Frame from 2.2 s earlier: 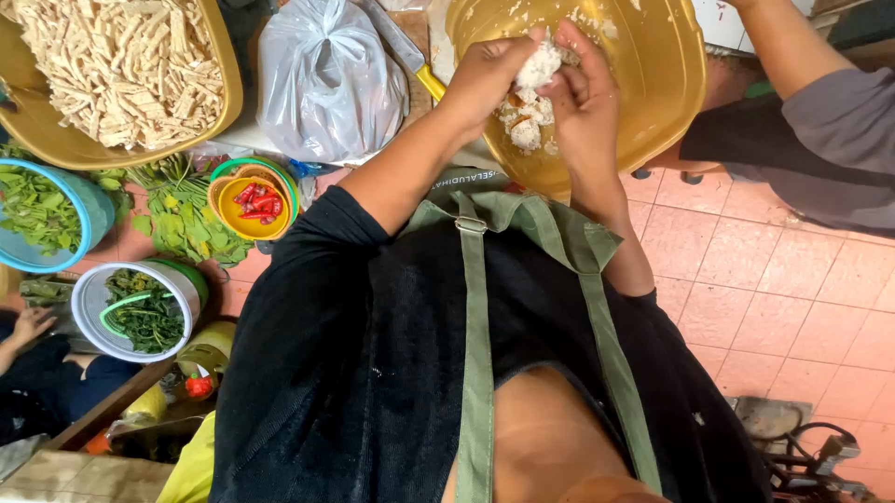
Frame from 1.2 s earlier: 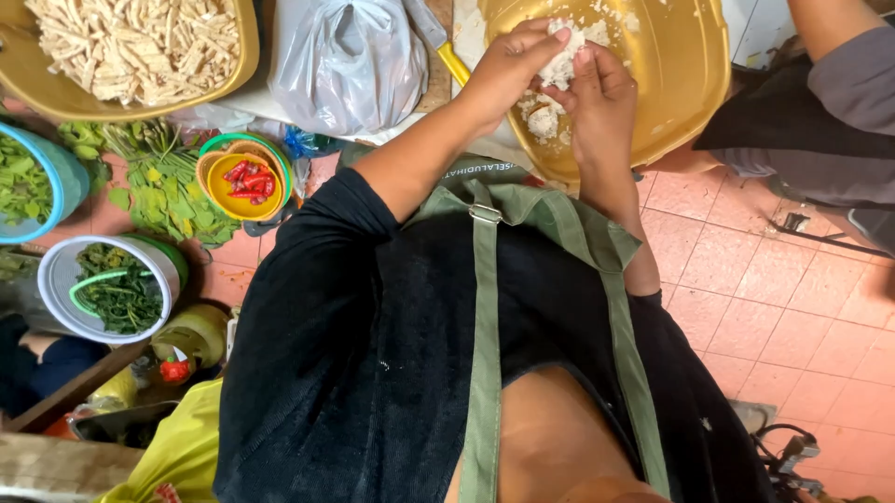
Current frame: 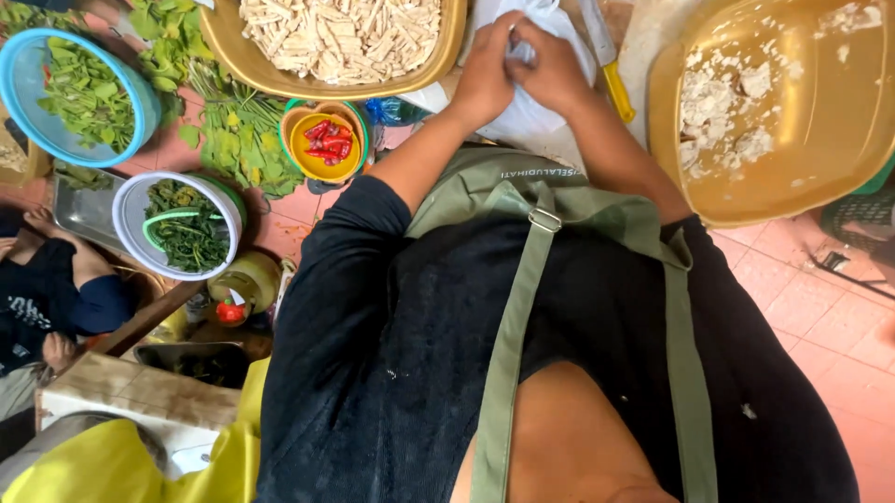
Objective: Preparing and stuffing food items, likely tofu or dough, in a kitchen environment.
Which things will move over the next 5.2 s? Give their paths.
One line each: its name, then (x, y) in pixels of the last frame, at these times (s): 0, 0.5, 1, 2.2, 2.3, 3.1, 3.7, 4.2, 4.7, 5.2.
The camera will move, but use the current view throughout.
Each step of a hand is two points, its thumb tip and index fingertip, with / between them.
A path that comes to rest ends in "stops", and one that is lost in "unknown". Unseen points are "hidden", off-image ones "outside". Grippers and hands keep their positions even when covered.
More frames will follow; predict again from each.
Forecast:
yellow-handled knife: (607, 56) (607, 56) (607, 56) (614, 67) (610, 64) (577, 56) (573, 49) hidden hidden hidden
translucent white plastic bag: (529, 77) (559, 55) (554, 48) (588, 60) stops
fried tofu piece with white filling: hidden (549, 42) (549, 42) outside outside outside outside (582, 40) (588, 64) (582, 66)
left hand: (506, 68)/(519, 14) (517, 37)/(532, 16) (511, 59)/(522, 28) outside outside outside outside (566, 52)/(579, 15) (582, 65)/(577, 53) (575, 68)/(570, 56)
right hand: (507, 70)/(511, 38) (545, 66)/(558, 22) (546, 68)/(553, 28) (602, 81)/(625, 47) (604, 93)/(619, 59) (595, 87)/(586, 54) (589, 74)/(585, 52) (588, 60)/(602, 24) (592, 76)/(606, 47) (584, 79)/(595, 55)

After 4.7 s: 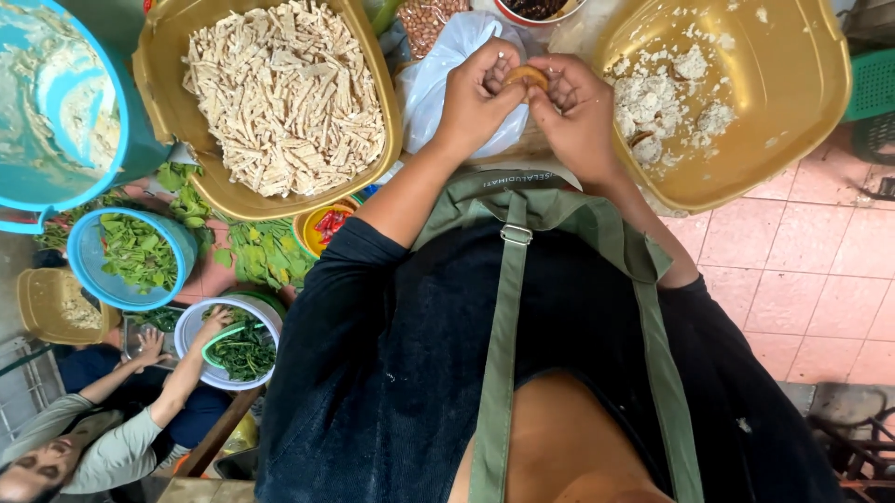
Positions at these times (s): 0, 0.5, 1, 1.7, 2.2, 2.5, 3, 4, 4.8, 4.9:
left hand: (524, 80)/(515, 72) (517, 85)/(508, 76) (512, 95)/(508, 81) (512, 90)/(511, 78) (515, 91)/(508, 81) (507, 85)/(505, 73) (509, 80)/(516, 62) (513, 90)/(517, 70) (511, 98)/(521, 56) (513, 88)/(515, 63)
right hand: (532, 87)/(535, 59) (527, 92)/(529, 69) (531, 89)/(537, 64) (528, 94)/(533, 78) (526, 95)/(533, 77) (520, 94)/(528, 79) (522, 89)/(530, 79) (520, 94)/(534, 85) (532, 92)/(539, 54) (528, 99)/(533, 69)

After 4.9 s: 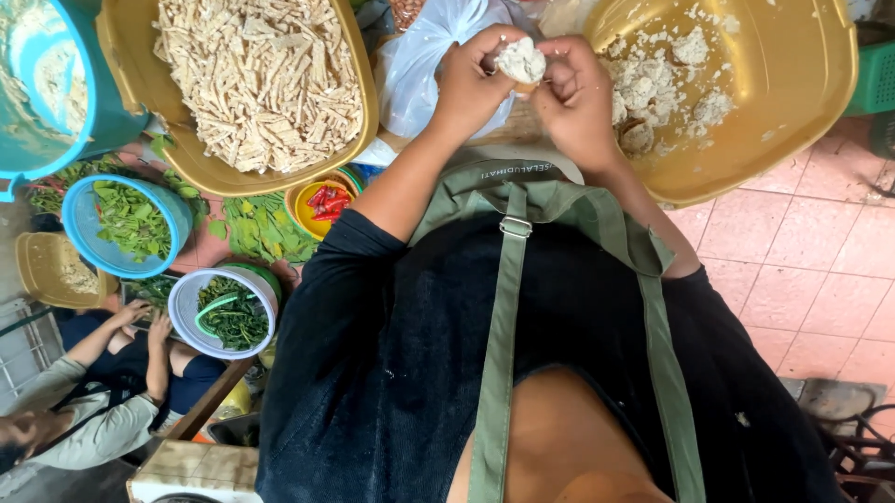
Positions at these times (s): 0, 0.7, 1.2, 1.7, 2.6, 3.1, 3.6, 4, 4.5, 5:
yellow-handled knife: hidden hidden (524, 70) (525, 40) (466, 71) (450, 80) (471, 79) hidden hidden hidden
translucent white plastic bag: (439, 64) (439, 64) (417, 91) (373, 106) stops
fried tofu piece with white filling: (520, 64) (540, 65) hidden hidden hidden hidden hidden hidden hidden hidden
fried tofu piece with white filling: hidden hidden hidden (434, 59) (436, 13) (423, 6) (402, 3) (444, 5) (446, 34) (467, 41)
left hand: (520, 67)/(523, 40) (531, 84)/(546, 23) (416, 76)/(421, 70) (454, 58)/(432, 56) (426, 0)/outside outside outside (438, 17)/outside (443, 44)/(427, 30) (458, 60)/(446, 36)
right hand: (535, 80)/(542, 48) (546, 79)/(546, 38) (611, 50)/outside (537, 67)/(533, 32) (526, 74)/(520, 40) (515, 71)/(507, 42) (519, 77)/(519, 59) (443, 38)/outside (455, 37)/(447, 11) (478, 38)/(479, 22)

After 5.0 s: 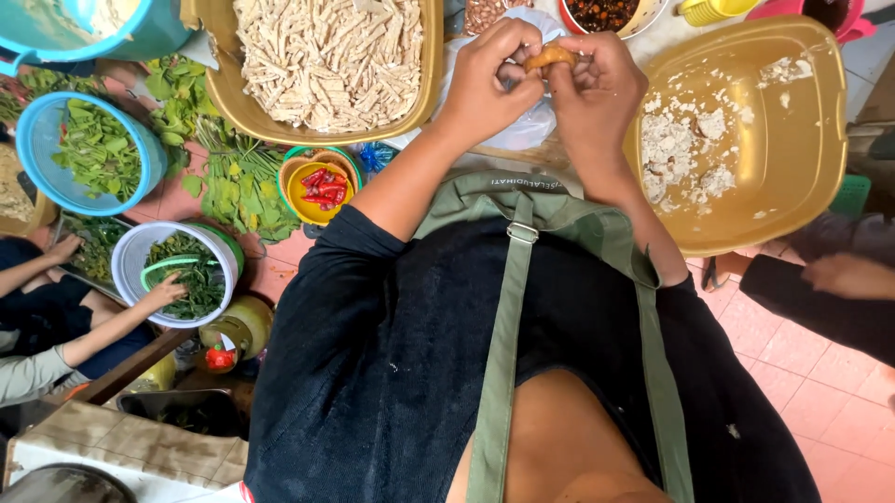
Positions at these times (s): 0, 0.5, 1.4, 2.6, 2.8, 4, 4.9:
fried tofu piece with white filling: (550, 59) (599, 64) (717, 73) (689, 55) (698, 61) (675, 71) (655, 73)
left hand: (537, 73)/(537, 47) (584, 74)/(588, 52) (700, 82)/(712, 61) (686, 51)/(693, 35) (685, 69)/(689, 53) (652, 64)/(652, 56) (647, 53)/(648, 68)
right hand: (556, 59)/(564, 44) (604, 76)/(612, 67) (717, 83)/(736, 80) (686, 72)/(707, 62) (692, 67)/(712, 63) (701, 70)/(704, 58) (660, 95)/(680, 61)

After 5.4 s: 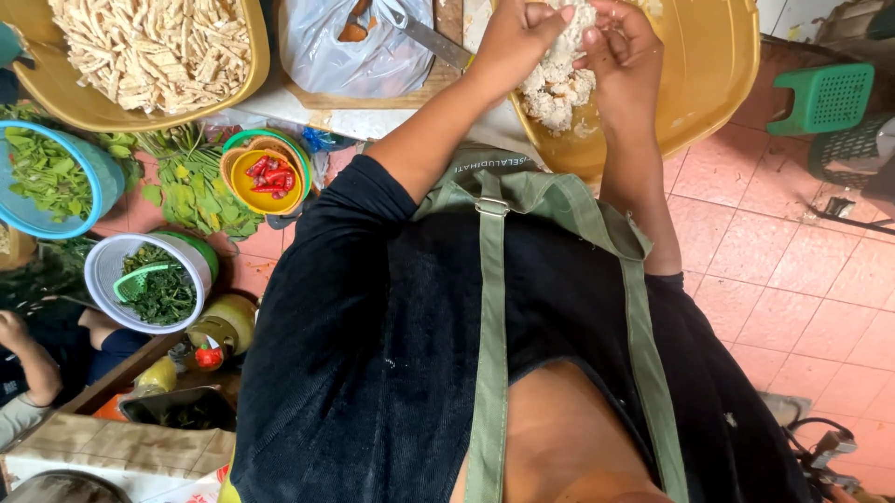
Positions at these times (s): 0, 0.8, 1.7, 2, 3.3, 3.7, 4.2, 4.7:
yellow-handled knife: (447, 50) (447, 50) (560, 14) (547, 6) (531, 57) stops
translucent white plastic bag: (358, 39) hidden (436, 15) stops
fried tofu piece with white filling: (573, 28) (625, 30) hidden hidden hidden hidden hidden hidden
fried tofu piece with white filling: hidden hidden (449, 4) outside (507, 3) (498, 23) (494, 27) (551, 26)
right hand: (588, 29)/(593, 8) (623, 26)/(639, 8) (547, 50)/(550, 10) (542, 53)/(539, 10) (508, 30)/outside (504, 39)/(515, 5) (501, 41)/(512, 21) (556, 39)/(571, 22)

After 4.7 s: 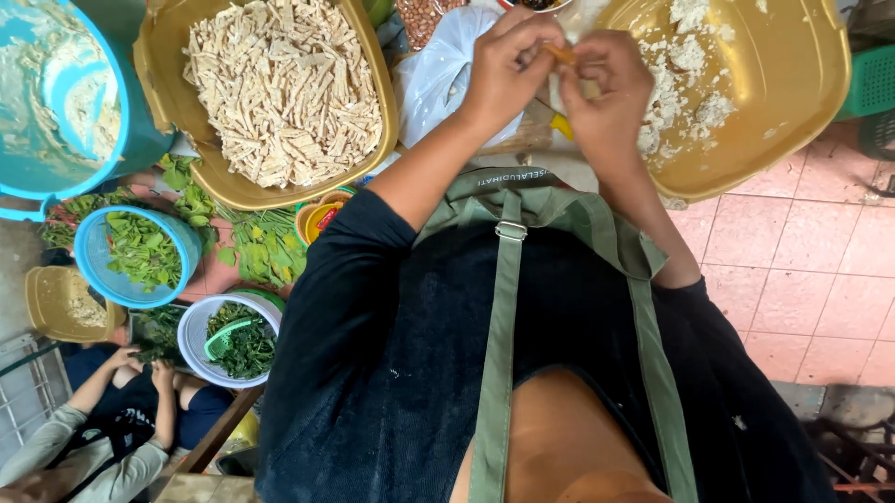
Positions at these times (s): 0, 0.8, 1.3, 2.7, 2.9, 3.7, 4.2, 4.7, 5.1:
yellow-handled knife: (548, 115) (548, 115) (548, 115) (548, 115) (548, 115) (548, 115) (548, 115) (486, 83) (495, 74)
translucent white plastic bag: (447, 78) (447, 78) (447, 78) (447, 78) (447, 78) (447, 78) (397, 110) (433, 95) (433, 86)
fried tofu piece with white filling: (559, 54) (659, 45) (627, 54) (611, 70) (608, 72) (629, 67) hidden hidden hidden
left hand: (545, 50)/(556, 38) (643, 45)/(661, 23) (613, 36)/(604, 42) (595, 78)/(589, 23) (590, 72)/(584, 19) (580, 59)/(565, 62) (389, 98)/(387, 76) (423, 91)/(424, 79) (472, 112)/(475, 88)
right hand: (566, 65)/(577, 49) (662, 55)/(683, 40) (645, 70)/(664, 39) (613, 76)/(631, 57) (622, 73)/(628, 60) (633, 72)/(659, 48) (499, 109)/(497, 93) (512, 114)/(514, 91) (513, 99)/(517, 89)

